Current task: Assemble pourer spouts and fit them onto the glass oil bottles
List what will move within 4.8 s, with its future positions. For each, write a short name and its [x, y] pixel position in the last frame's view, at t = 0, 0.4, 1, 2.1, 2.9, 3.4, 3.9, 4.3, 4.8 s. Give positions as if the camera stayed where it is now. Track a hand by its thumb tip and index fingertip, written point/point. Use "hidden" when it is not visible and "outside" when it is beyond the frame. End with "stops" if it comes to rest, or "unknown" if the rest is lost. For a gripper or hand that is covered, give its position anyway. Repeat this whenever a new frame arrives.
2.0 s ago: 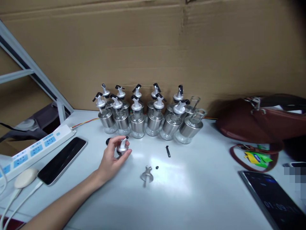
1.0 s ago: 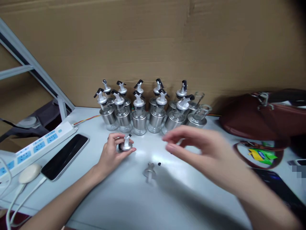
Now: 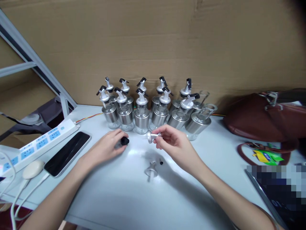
silver pourer spout: [152, 137] [145, 144] [144, 146] [141, 153] [146, 144] [144, 150] [143, 146] [144, 151] [142, 150]
black ribbed stopper: [125, 141] [133, 147] [135, 148] [135, 153] [140, 143] [138, 151] [141, 150] [139, 154] [140, 154]
left hand: [125, 145]/[128, 140] [138, 152]/[137, 143] [140, 157]/[129, 146] [141, 158]/[137, 155] [109, 135]/[97, 142] [140, 151]/[137, 151] [140, 150]/[136, 151] [142, 157]/[132, 150] [143, 161]/[138, 148]
right hand: [155, 138]/[153, 136] [148, 145]/[146, 145] [148, 147]/[144, 148] [144, 153]/[143, 160] [151, 143]/[141, 133] [146, 150]/[141, 146] [144, 152]/[139, 150] [143, 158]/[136, 157] [145, 161]/[137, 158]

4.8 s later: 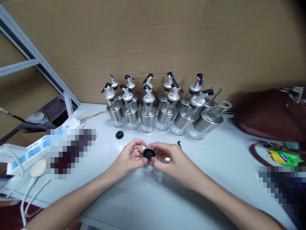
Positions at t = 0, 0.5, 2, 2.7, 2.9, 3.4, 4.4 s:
silver pourer spout: [149, 149] [148, 151] [149, 154] [148, 145] [148, 144] [151, 144] [147, 143]
left hand: [152, 161]/[145, 148] [147, 165]/[142, 152] [145, 165]/[139, 157] [146, 157]/[144, 148] [145, 154]/[147, 148] [147, 158]/[150, 145] [146, 155]/[150, 144]
right hand: [153, 161]/[145, 158] [154, 163]/[144, 164] [153, 166]/[145, 160] [153, 160]/[149, 148] [148, 158]/[151, 149] [151, 153]/[155, 155] [182, 144]/[179, 146]

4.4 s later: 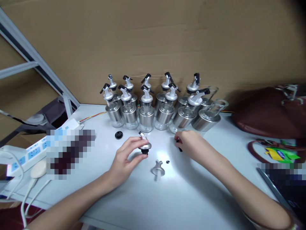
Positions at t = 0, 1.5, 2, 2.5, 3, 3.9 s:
silver pourer spout: [145, 142] [156, 155] [154, 156] [154, 168] [153, 169] [151, 150]
black ribbed stopper: [145, 151] [153, 165] [152, 165] [152, 177] [151, 180] [150, 159]
black spout lever: [179, 147] [156, 146] [156, 145] [155, 154] [155, 154] [154, 141]
left hand: [145, 154]/[149, 144] [154, 169]/[160, 159] [153, 168]/[156, 159] [153, 181]/[152, 168] [151, 186]/[152, 170] [151, 164]/[153, 152]
right hand: [181, 143]/[178, 145] [154, 143]/[154, 145] [154, 144]/[154, 143] [158, 153]/[146, 165] [159, 159]/[144, 165] [155, 147]/[152, 154]

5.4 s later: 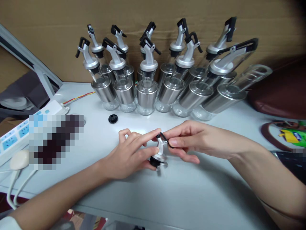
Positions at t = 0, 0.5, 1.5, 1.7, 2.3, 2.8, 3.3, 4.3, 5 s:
silver pourer spout: [160, 151] [160, 154] [154, 144] [153, 143] [151, 146] [149, 141] stops
black ribbed stopper: [155, 162] [155, 164] [151, 156] [151, 154] hidden hidden hidden hidden hidden
black spout lever: [164, 139] [164, 141] [157, 131] [157, 130] [151, 137] [149, 138] [149, 137] [146, 135] [148, 135]
left hand: [155, 166]/[155, 151] [155, 166]/[154, 153] [151, 157]/[152, 148] [150, 155]/[151, 148] [147, 142]/[148, 131] [147, 139]/[149, 134] [144, 138]/[146, 136] [144, 139]/[143, 138] [147, 136]/[146, 136]
right hand: [165, 145]/[162, 155] [169, 148]/[164, 155] [159, 141]/[152, 144] [159, 138]/[155, 144] [151, 142]/[151, 151] [148, 144]/[149, 141] [148, 141]/[146, 137] [152, 136]/[151, 142] [151, 137]/[149, 141]

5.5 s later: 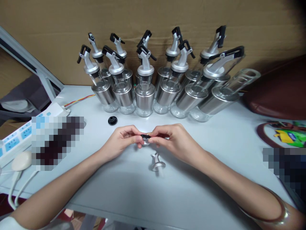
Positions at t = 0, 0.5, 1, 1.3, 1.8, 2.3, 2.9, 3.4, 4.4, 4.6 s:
silver pourer spout: [146, 141] [148, 138] [153, 142] [149, 140] hidden hidden [149, 150] [149, 149] [223, 159] hidden
black spout lever: [146, 136] [144, 132] [148, 137] [146, 138] [146, 137] [146, 140] [146, 146] [146, 146] [193, 131] hidden
left hand: [146, 139]/[140, 139] [143, 134]/[138, 137] [146, 140]/[144, 141] [145, 143]/[148, 140] [142, 139]/[149, 133] [145, 143]/[147, 139] [148, 152]/[144, 150] [147, 155]/[145, 149] [165, 140]/[204, 123] [189, 153]/[212, 132]
right hand: [148, 139]/[151, 145] [148, 131]/[147, 135] [150, 128]/[150, 143] [149, 130]/[152, 142] [149, 130]/[150, 142] [149, 133]/[153, 145] [150, 135]/[153, 149] [149, 136]/[152, 152] [202, 129]/[162, 116] unknown

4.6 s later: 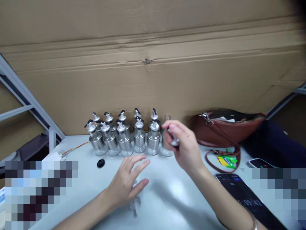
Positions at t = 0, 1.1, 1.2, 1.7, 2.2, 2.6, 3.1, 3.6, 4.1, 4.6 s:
silver pourer spout: [175, 140] [159, 154] [160, 155] [161, 157] [159, 157] [158, 160] [156, 162] [156, 166] stops
black spout lever: [169, 131] [166, 148] [167, 149] [169, 152] [168, 150] [166, 153] [163, 153] [163, 160] [162, 163] [163, 163]
glass oil bottle with steel sleeve: [166, 144] [154, 176] [155, 177] [157, 179] [158, 178] [157, 180] [156, 181] [156, 185] [155, 183] [155, 184]
left hand: [144, 177]/[150, 161] [140, 200]/[147, 190] [140, 198]/[147, 190] [136, 195]/[140, 202] [137, 197]/[143, 203] [138, 198]/[147, 183] [140, 199]/[149, 179] [137, 198]/[150, 182] [127, 192]/[131, 191] [127, 190]/[133, 189]
right hand: [169, 124]/[163, 128] [163, 156]/[164, 140] [164, 159]/[167, 142] [167, 163]/[170, 141] [166, 165]/[157, 152] [164, 168]/[155, 153] [162, 169]/[151, 157] [163, 177]/[150, 179] [158, 174]/[149, 159] [160, 173]/[153, 162]

